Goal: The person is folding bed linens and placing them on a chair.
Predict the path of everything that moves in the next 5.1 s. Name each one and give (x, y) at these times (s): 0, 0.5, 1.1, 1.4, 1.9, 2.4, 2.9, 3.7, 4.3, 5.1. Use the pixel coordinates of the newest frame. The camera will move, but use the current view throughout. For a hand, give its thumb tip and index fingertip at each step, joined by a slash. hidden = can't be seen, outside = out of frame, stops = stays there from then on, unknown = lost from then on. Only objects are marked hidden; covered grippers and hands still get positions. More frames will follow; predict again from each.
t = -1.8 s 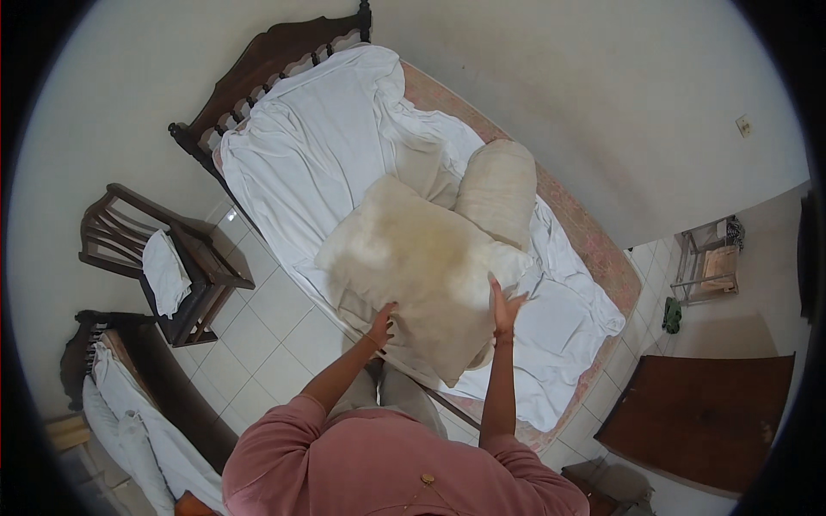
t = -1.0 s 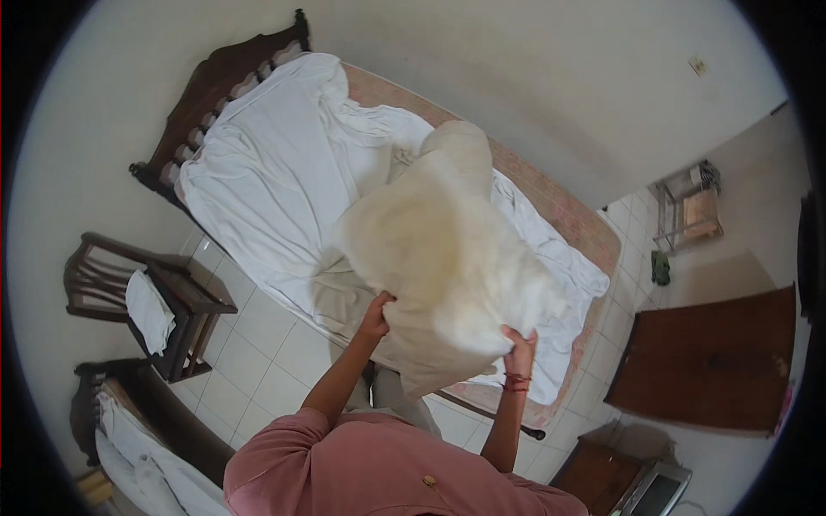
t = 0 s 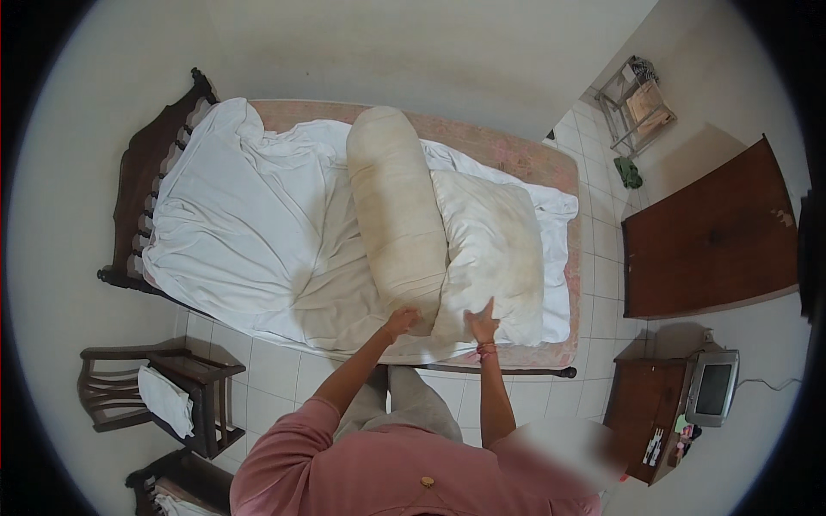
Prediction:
left hand: (418, 316)/(417, 311) (422, 349)/(427, 347) (535, 404)/(537, 400) (572, 393)/(571, 392) (624, 351)/(623, 349) (637, 320)/(636, 316) (632, 277)/(631, 274) (614, 206)/(611, 204) (616, 193)/(611, 192) (615, 200)/(610, 199)
right hand: (471, 313)/(501, 299) (497, 344)/(496, 334) (547, 441)/(543, 432) (582, 439)/(579, 431) (647, 392)/(641, 387) (671, 337)/(665, 334) (666, 263)/(660, 263) (632, 153)/(625, 153) (601, 124)/(591, 123) (554, 135)/(533, 130)

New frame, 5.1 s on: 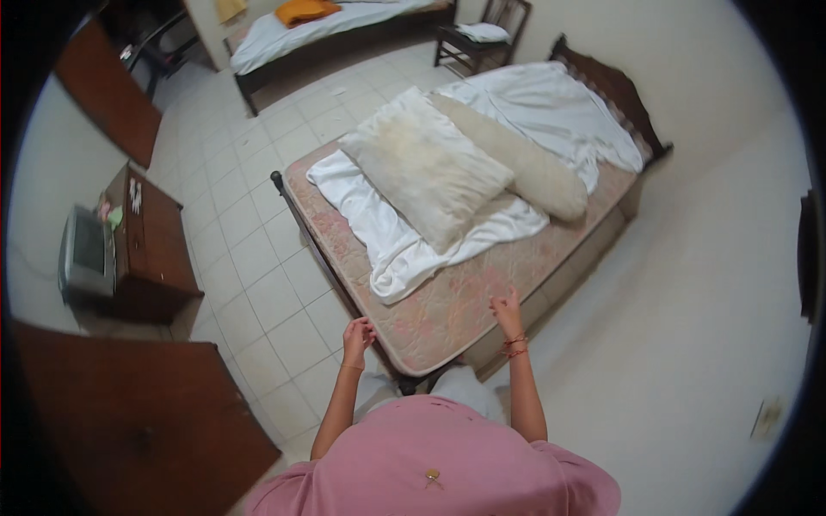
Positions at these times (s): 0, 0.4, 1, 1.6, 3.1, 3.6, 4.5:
long beige bolster: (514, 157) (514, 157) (514, 157) (514, 157) (514, 157) (505, 161) (498, 164)
large white bed sheet: (542, 114) (542, 114) (542, 114) (542, 114) (542, 114) (544, 127) (536, 136)
left hand: (360, 322)/(366, 319) (393, 312)/(396, 307) (385, 310)/(388, 304) (389, 289)/(392, 285) (509, 211)/(509, 211) (550, 203)/(529, 220) (556, 199)/(552, 204)
right hand: (491, 299)/(509, 286) (479, 274)/(479, 256) (477, 273)/(474, 259) (496, 286)/(491, 269) (591, 213)/(588, 202) (572, 176)/(567, 162) (565, 188)/(562, 186)

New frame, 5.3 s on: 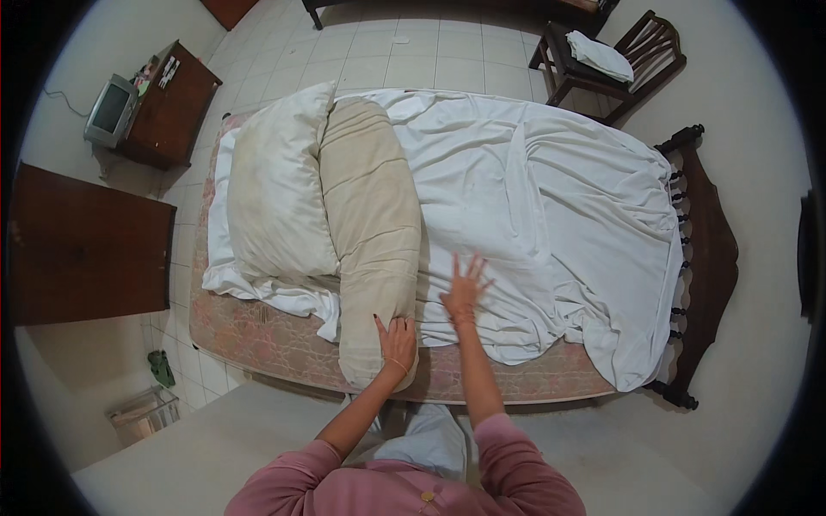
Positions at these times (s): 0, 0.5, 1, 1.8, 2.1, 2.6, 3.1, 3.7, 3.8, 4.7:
square off-white pillow: (280, 187) (280, 187) (280, 187) (280, 187) (291, 196) (205, 256) (203, 309) (199, 294) stops
long beige bolster: (374, 232) (373, 237) (353, 231) (375, 235) (365, 233) (271, 266) (229, 286) (247, 279) (249, 275) (276, 279)
large white bed sheet: (503, 226) (500, 227) (486, 225) (481, 209) (481, 209) (481, 209) (481, 209) (481, 209) (420, 199) (483, 195)
left hand: (411, 335)/(408, 326) (397, 332)/(403, 312) (327, 315)/(326, 295) (294, 270)/(303, 275) (301, 277)/(299, 279) (220, 325)/(219, 321) (249, 356)/(252, 359) (257, 293)/(256, 289) (259, 295)/(255, 291) (309, 265)/(292, 256)
right hand: (444, 294)/(461, 255) (433, 319)/(428, 315) (494, 332)/(488, 325) (381, 268)/(418, 253) (371, 268)/(396, 246) (286, 308)/(297, 282) (256, 344)/(258, 309) (336, 278)/(323, 257) (354, 291)/(341, 269) (455, 311)/(456, 293)

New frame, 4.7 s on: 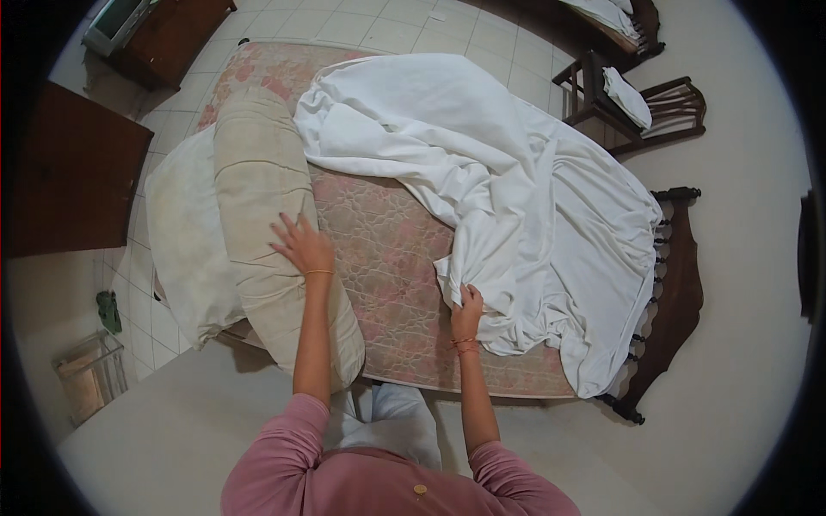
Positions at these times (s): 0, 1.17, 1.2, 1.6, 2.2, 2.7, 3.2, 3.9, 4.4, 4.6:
large white bed sheet: (497, 193) (478, 226) (477, 228) (503, 241) (494, 236) (555, 261) (556, 259) (523, 249) (471, 235) (465, 234)
left hand: (316, 229)/(298, 215) (364, 327)/(354, 330) (349, 317)/(331, 318) (442, 336)/(442, 311) (392, 336)/(388, 318) (427, 333)/(417, 324) (482, 337)/(475, 317) (446, 340)/(453, 342) (458, 331)/(446, 328) (427, 334)/(426, 327)
right hand: (460, 301)/(464, 284) (452, 341)/(456, 336) (453, 346)/(457, 342) (403, 385)/(406, 375) (517, 346)/(532, 319) (557, 340)/(585, 318) (554, 359)/(581, 351) (474, 359)/(471, 354) (538, 392)/(544, 388) (542, 379)/(555, 360)

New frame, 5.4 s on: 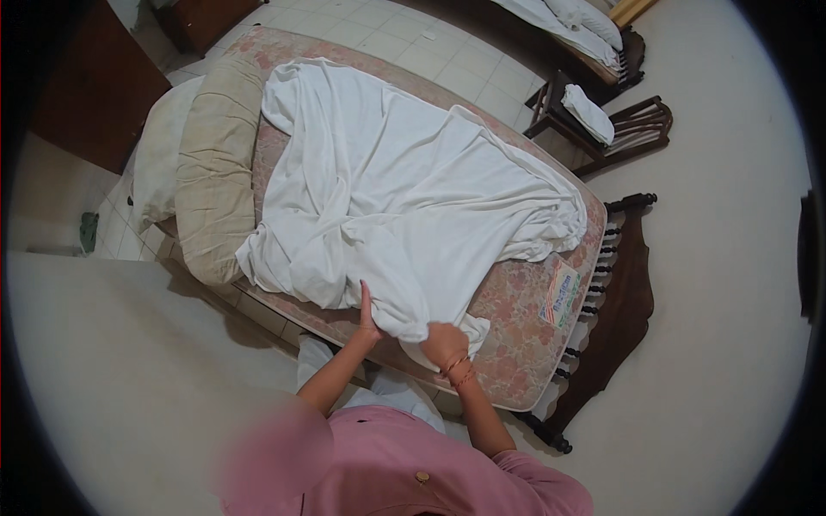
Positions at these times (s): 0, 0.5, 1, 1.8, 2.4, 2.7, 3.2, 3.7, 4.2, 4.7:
large white bed sheet: (394, 206) (401, 221) (395, 238) (382, 263) (381, 274) (382, 269) (391, 284) (427, 310) (389, 325) (389, 318)
left hand: (364, 282)/(394, 283) (382, 303)/(397, 302) (400, 394)/(405, 395) (243, 303)/(250, 298) (244, 331)/(238, 327) (237, 304)/(242, 297) (216, 288)/(205, 285) (192, 209)/(222, 183) (143, 36)/(176, 14) (139, 146)/(153, 132)
right hand: (425, 336)/(430, 334) (417, 345)/(417, 335) (425, 283)/(438, 269) (543, 303)/(545, 298) (521, 322)/(528, 322) (508, 315)/(511, 308) (532, 310)/(530, 305) (613, 392)/(611, 356) (629, 456)/(652, 430) (614, 465)/(632, 448)

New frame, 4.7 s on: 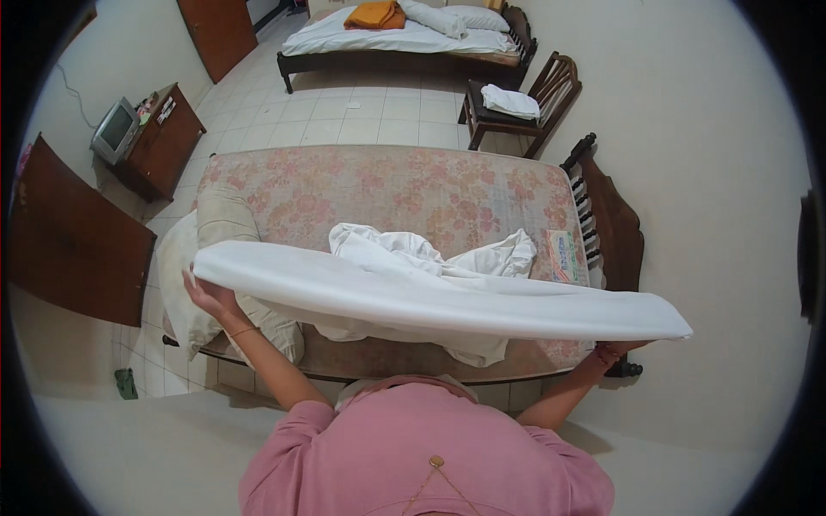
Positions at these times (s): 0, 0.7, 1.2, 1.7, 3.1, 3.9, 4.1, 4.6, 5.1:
large white bed sheet: (432, 290) (421, 283) (418, 267) (418, 275) (412, 296) (395, 211) (398, 261) (410, 302) (409, 281)
left hand: (187, 269)/(194, 256) (410, 245)/(411, 224) (356, 210)/(361, 202) (298, 240)/(286, 213) (336, 332)/(335, 322) (268, 251)/(253, 245) (246, 290)/(264, 284) (324, 290)/(330, 293) (374, 258)/(353, 243)
right hand: (660, 332)/(671, 317) (435, 235)/(436, 218) (411, 327)/(416, 336) (573, 246)/(562, 231) (484, 319)/(474, 315) (517, 279)/(524, 252) (509, 317)/(505, 291) (495, 332)/(483, 310) (462, 259)/(494, 240)

